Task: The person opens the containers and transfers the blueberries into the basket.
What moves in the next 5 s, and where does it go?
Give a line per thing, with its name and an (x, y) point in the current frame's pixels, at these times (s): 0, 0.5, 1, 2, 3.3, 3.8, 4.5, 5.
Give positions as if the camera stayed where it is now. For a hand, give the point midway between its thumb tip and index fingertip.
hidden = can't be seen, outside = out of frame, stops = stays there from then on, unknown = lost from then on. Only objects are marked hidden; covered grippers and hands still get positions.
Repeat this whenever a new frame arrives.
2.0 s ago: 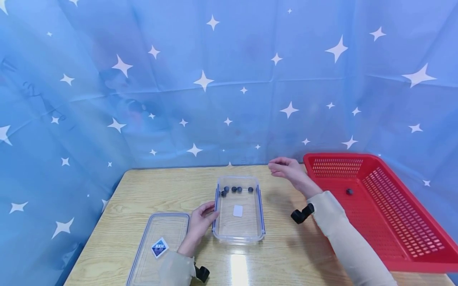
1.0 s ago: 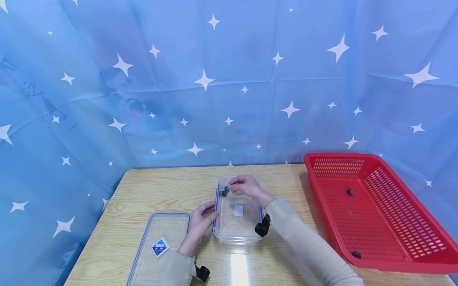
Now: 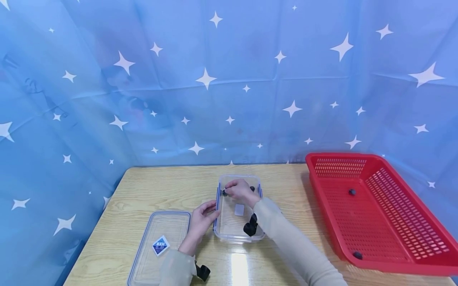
blueberry: (225, 194) (224, 198) (223, 198) (261, 168) (339, 178) hidden hidden hidden
right hand: (231, 191) (231, 197) (230, 201) (267, 170) (344, 180) (350, 177) (291, 166) (262, 170)

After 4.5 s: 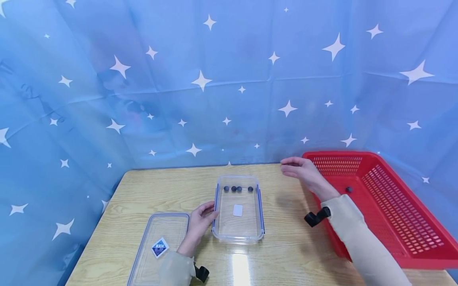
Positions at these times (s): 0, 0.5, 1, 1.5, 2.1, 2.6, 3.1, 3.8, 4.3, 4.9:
blueberry: (226, 189) (226, 189) (226, 189) (226, 189) (223, 189) (221, 192) (221, 196) (230, 180) (257, 166) (308, 163)
right hand: (287, 165) (259, 170) (240, 180) (234, 184) (230, 188) (228, 192) (229, 199) (235, 181) (263, 167) (315, 164)

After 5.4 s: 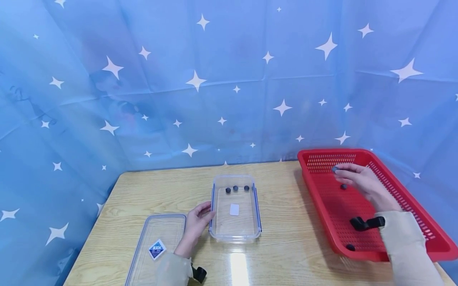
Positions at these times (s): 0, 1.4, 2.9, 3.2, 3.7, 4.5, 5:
blueberry: (335, 169) hidden (323, 200) stops
blueberry: (228, 190) (228, 190) (228, 190) (228, 190) (220, 195) (222, 187) (254, 166)
right hand: (343, 169) (272, 162) (231, 185) (230, 190) (227, 195) (228, 187) (261, 166)

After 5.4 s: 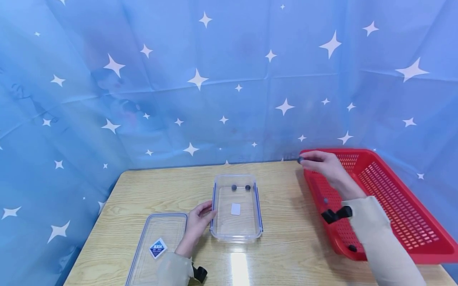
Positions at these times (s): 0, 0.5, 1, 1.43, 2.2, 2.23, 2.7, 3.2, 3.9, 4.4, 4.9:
blueberry: (300, 160) (340, 173) (323, 193) stops
right hand: (307, 159) (347, 172) (356, 175) (318, 164) (255, 170) (253, 171) (241, 179) (237, 183) (237, 189) (242, 191) (241, 194)

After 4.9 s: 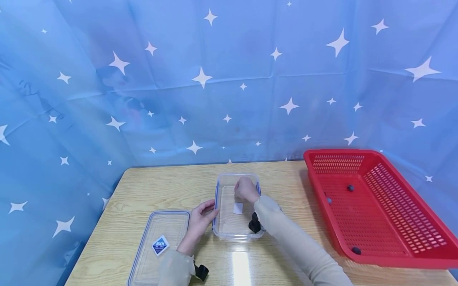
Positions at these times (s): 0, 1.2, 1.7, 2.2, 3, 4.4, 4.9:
blueberry: hidden (298, 156) (343, 168) (331, 184) stops
blueberry: (251, 187) (251, 187) (251, 187) (251, 187) (251, 187) (246, 187) (225, 189)
right hand: (244, 193) (303, 154) (350, 167) (358, 170) (277, 168) (248, 187) (244, 185)

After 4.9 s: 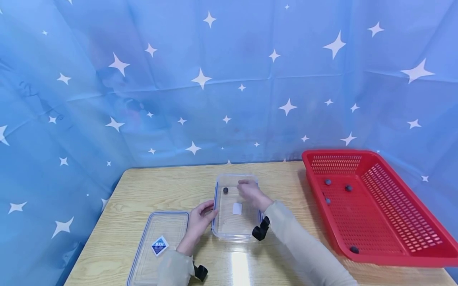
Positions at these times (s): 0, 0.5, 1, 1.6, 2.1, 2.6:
blueberry: (225, 190) (225, 190) (221, 191) (223, 183) (247, 167) hidden
right hand: (243, 185) (231, 186) (227, 192) (229, 183) (253, 169) unknown

